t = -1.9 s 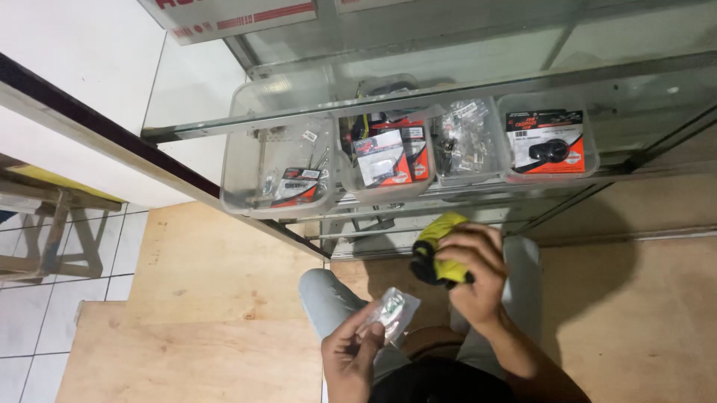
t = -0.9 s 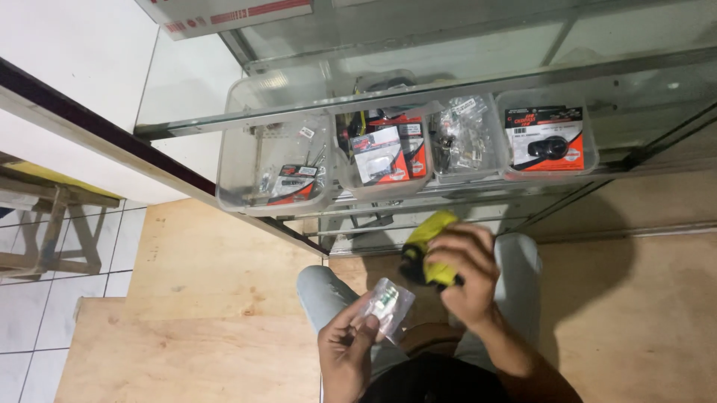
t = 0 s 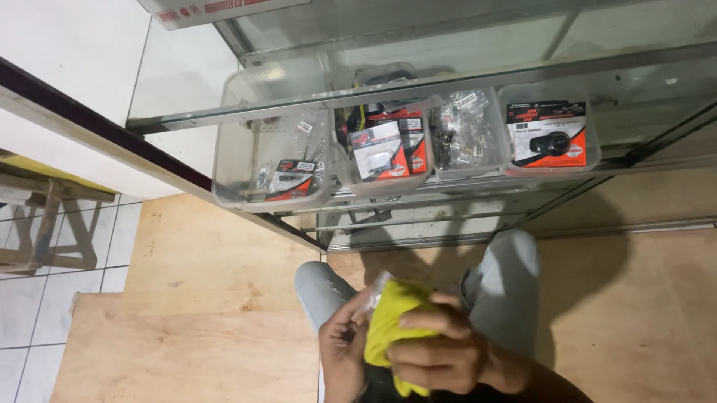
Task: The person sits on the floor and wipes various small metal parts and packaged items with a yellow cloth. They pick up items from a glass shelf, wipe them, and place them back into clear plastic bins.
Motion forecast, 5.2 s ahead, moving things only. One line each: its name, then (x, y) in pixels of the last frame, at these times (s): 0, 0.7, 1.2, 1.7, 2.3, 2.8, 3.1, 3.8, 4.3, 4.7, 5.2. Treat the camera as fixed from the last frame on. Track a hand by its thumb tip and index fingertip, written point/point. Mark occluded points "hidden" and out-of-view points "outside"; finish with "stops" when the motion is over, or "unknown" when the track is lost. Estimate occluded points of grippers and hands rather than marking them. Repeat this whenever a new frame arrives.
yellow cloth with black edging: (395, 325) (404, 375) (401, 369) (400, 352) (399, 318) (441, 269) (419, 285) (436, 268) (411, 320) (418, 328) (430, 296)
small clear packet of green and metal parts: (375, 292) (387, 326) (385, 314) (369, 284) (378, 290) (382, 298) (380, 313) (374, 292) (385, 292) (397, 304) (402, 306)
left hand: (376, 325)/(374, 292) (364, 329)/(382, 310) (364, 320)/(378, 296) (361, 296)/(356, 272) (378, 319)/(372, 288) (377, 317)/(368, 287) (382, 326)/(379, 289) (366, 310)/(362, 282) (376, 305)/(378, 289) (387, 315)/(396, 289) (397, 304)/(405, 292)
right hand: (392, 363)/(393, 369) (421, 397)/(422, 392) outside (395, 385)/(407, 384) (384, 337)/(384, 341) (436, 291)/(430, 284) (395, 321)/(399, 314) (443, 277)/(435, 259) (436, 331)/(419, 302) (432, 333)/(424, 308) (421, 320)/(415, 326)

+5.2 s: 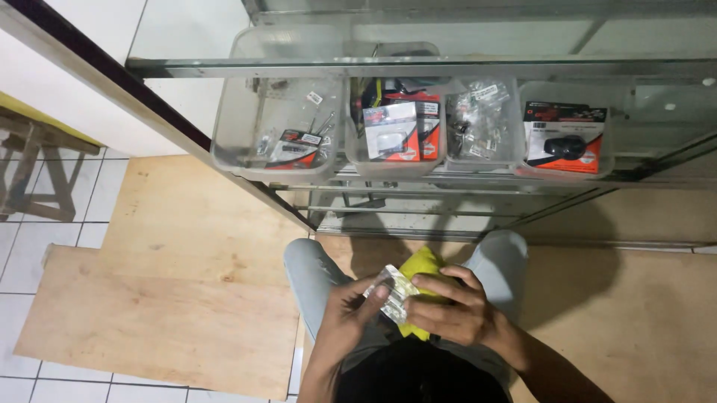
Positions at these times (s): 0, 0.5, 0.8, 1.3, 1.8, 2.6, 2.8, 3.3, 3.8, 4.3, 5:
yellow cloth with black edging: (420, 285) (409, 275) (402, 276) (397, 297) (415, 288) (429, 341) (463, 323) (458, 298) (445, 290) (435, 290) (463, 280)
small clear packet of green and metal parts: (392, 293) (374, 273) (372, 265) (371, 273) (369, 281) (400, 286) (404, 299) (398, 277) (394, 262) (400, 257) (404, 254)
left hand: (387, 292)/(395, 280) (365, 276)/(376, 263) (369, 277)/(386, 267) (384, 312)/(393, 303) (377, 291)/(371, 292) (399, 293)/(382, 311) (407, 306)/(385, 304) (405, 288)/(398, 288) (401, 272)/(395, 256) (401, 271)/(412, 253) (383, 256)/(398, 240)
right hand: (410, 309)/(404, 314) (396, 286)/(404, 286) (396, 289)/(401, 283) (411, 310)/(400, 288) (434, 300)/(423, 272) (426, 362)/(425, 340) (468, 341)/(480, 306) (461, 313)/(457, 281) (453, 308)/(449, 274) (442, 306)/(438, 278) (466, 295)/(460, 270)

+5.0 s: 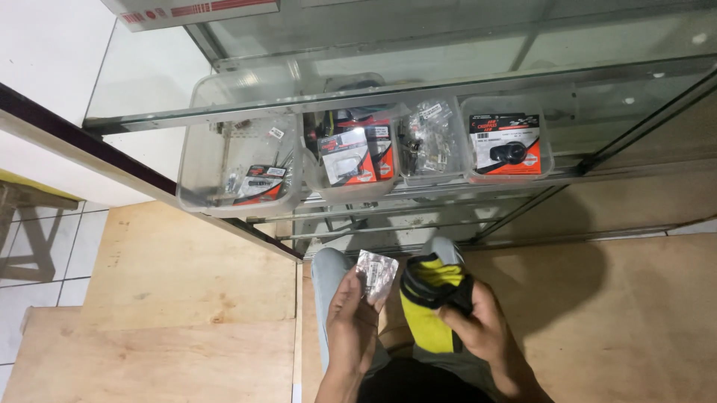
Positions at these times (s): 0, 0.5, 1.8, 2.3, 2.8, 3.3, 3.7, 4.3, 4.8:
yellow cloth with black edging: (434, 298) (398, 318) (431, 285) (414, 285) (403, 298) (393, 297) (399, 302) (423, 268) (424, 270)
small clear packet of green and metal parts: (375, 276) (370, 272) (377, 278) (375, 281) (368, 274) (366, 272) (375, 285) (367, 299) (367, 297)
left hand: (355, 280)/(370, 263) (357, 286)/(372, 264) (370, 286)/(383, 264) (380, 297)/(382, 268) (370, 292)/(374, 261) (360, 291)/(366, 268) (367, 303)/(376, 289) (363, 313)/(364, 292) (356, 307)/(363, 293)
right hand: (438, 313)/(430, 289) (404, 330)/(397, 306) (433, 299)/(431, 279) (417, 302)/(413, 278) (409, 312)/(398, 281) (399, 311)/(389, 290) (388, 337)/(383, 332) (417, 284)/(419, 280) (423, 279)/(425, 277)

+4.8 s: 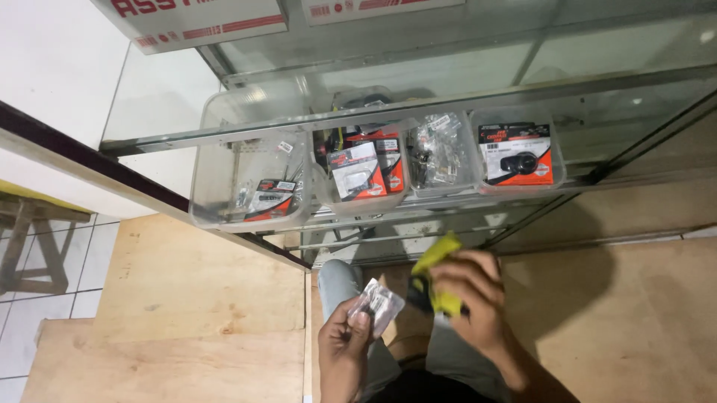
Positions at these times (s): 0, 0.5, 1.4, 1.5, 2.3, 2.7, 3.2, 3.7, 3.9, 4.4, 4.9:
yellow cloth with black edging: (434, 278) (434, 295) (418, 329) (412, 307) (455, 321) (454, 317) (450, 318) (454, 313) (452, 316) (428, 335) (398, 345)
small clear packet of green and metal parts: (376, 307) (379, 308) (375, 315) (370, 321) (432, 127) (441, 150) hidden hidden hidden hidden hidden
small clear packet of red and metal parts: hidden hidden hidden hidden hidden hidden hidden hidden (254, 166) (375, 296) (384, 302)
left hand: (366, 317)/(373, 302) (381, 321)/(377, 299) (388, 331)/(387, 303) (388, 336)/(382, 305) (443, 141)/(436, 131) (414, 203)/(399, 202) (232, 145)/(246, 127) (252, 139)/(255, 136) (253, 165)/(259, 162) (375, 311)/(386, 295) (385, 330)/(395, 301)
right hand: (433, 287)/(435, 285) (431, 327)/(434, 316) (419, 330)/(420, 306) (422, 322)/(419, 285) (461, 330)/(454, 306) (462, 326)/(452, 299) (458, 334)/(450, 305) (463, 326)/(451, 301) (460, 328)/(447, 302) (438, 374)/(431, 360) (388, 371)/(392, 369)

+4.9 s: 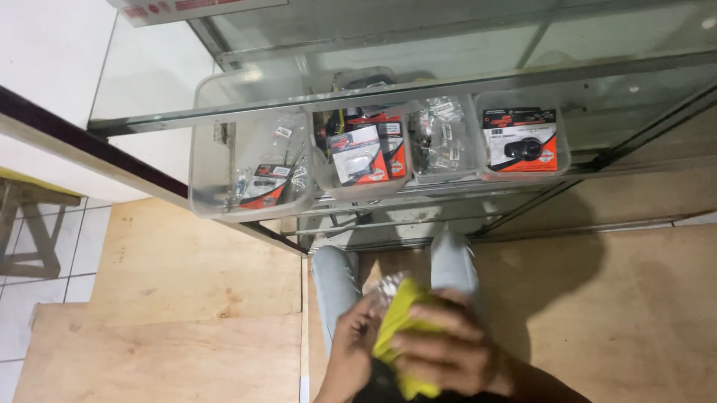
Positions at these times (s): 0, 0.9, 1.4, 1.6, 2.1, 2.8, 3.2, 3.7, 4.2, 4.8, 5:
yellow cloth with black edging: (402, 334) (413, 300) (397, 327) (418, 272) (416, 275) (411, 312) (418, 290) (401, 312) (400, 317) (415, 285) (434, 266)
small clear packet of red and metal parts: (388, 291) (383, 288) (378, 290) (387, 301) (374, 289) (376, 280) (378, 282) (382, 280) (378, 282) (376, 289) (382, 290)
left hand: (388, 319)/(399, 290) (389, 320)/(399, 274) (384, 326)/(396, 289) (388, 313)/(399, 288) (378, 306)/(384, 275) (377, 304)/(378, 275) (385, 302)/(384, 270) (390, 324)/(382, 268) (387, 316)/(383, 276) (383, 316)/(384, 281) (380, 309)/(383, 275)
right hand: (392, 360)/(396, 358) (410, 329)/(404, 320) (389, 352)/(385, 349) (416, 289)/(415, 281) (412, 292)/(411, 284) (403, 329)/(407, 321) (409, 314)/(412, 306) (395, 340)/(393, 329) (385, 340)/(387, 335) (408, 301)/(409, 291) (424, 274)/(436, 269)

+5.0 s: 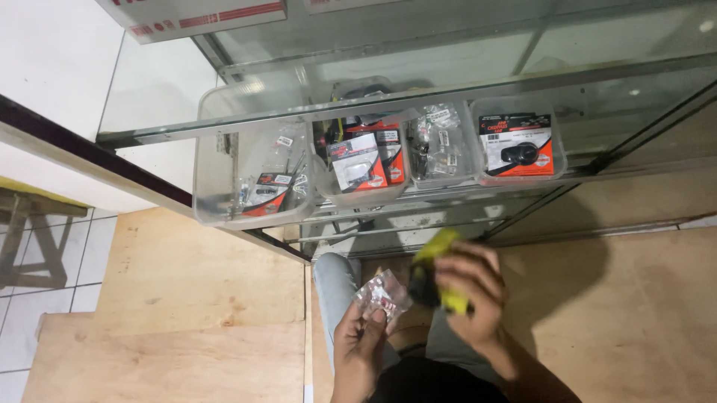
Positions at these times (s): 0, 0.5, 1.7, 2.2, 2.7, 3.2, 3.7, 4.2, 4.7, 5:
yellow cloth with black edging: (435, 272) (433, 291) (423, 275) (435, 263) (449, 265) (435, 323) (434, 351) (424, 319) (416, 341) (400, 301)
small clear packet of red and metal parts: (383, 297) (376, 292) (395, 313) (412, 321) (396, 317) (368, 297) (389, 324) (372, 305) (367, 291) hidden
left hand: (382, 315)/(384, 282) (376, 311)/(379, 284) (394, 324)/(394, 288) (401, 337)/(420, 299) (394, 332)/(403, 306) (368, 310)/(373, 293) (399, 346)/(407, 349) (369, 305)/(393, 291) (350, 295)/(368, 270) (358, 300)/(389, 279)
right hand: (425, 280)/(436, 275) (422, 309)/(429, 302) (422, 285)/(420, 279) (425, 271)/(428, 267) (454, 263)/(447, 253) (449, 336)/(433, 315) (440, 354)/(414, 336) (442, 338)/(428, 300) (431, 358)/(433, 311) (410, 315)/(407, 286)

